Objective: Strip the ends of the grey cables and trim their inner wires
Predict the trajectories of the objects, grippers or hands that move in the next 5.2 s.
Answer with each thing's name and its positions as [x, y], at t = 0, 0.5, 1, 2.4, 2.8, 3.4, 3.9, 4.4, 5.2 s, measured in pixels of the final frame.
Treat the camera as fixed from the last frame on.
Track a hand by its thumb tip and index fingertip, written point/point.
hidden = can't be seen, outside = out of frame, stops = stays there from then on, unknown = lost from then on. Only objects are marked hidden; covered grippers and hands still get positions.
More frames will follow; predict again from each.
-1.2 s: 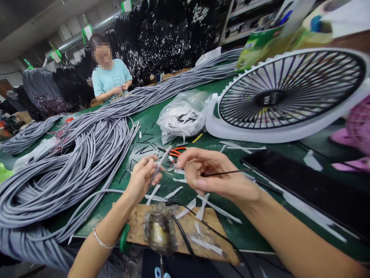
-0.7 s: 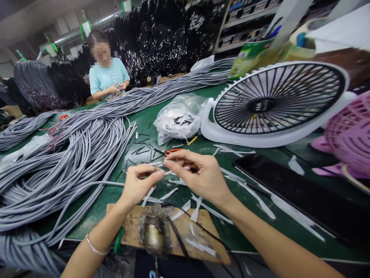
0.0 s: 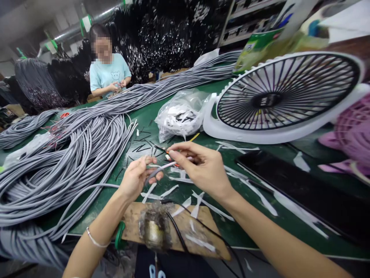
grey cable: [155, 172] [154, 162] [151, 159] [149, 164] [148, 163] [144, 159] [140, 149] [145, 157] [153, 158]
white desk fan with black grille: [277, 99] [277, 99] [277, 99] [277, 99] [277, 99] [277, 99] [277, 99] [270, 100] [260, 103]
thin black tube: hidden hidden hidden hidden [160, 174] [154, 157] hidden hidden hidden
left hand: [152, 157]/[153, 164] [164, 166]/[157, 154] [157, 161]/[155, 157] [152, 155]/[142, 159] [152, 152]/[143, 159] [140, 139]/[140, 148] [148, 149]/[143, 148] [155, 157]/[153, 157] [165, 162]/[157, 160]
right hand: [170, 153]/[168, 155] [159, 167]/[157, 158] [167, 163]/[164, 160] [159, 171]/[162, 164] [150, 165]/[153, 159] [155, 160]/[148, 160] [172, 158]/[168, 158] unknown

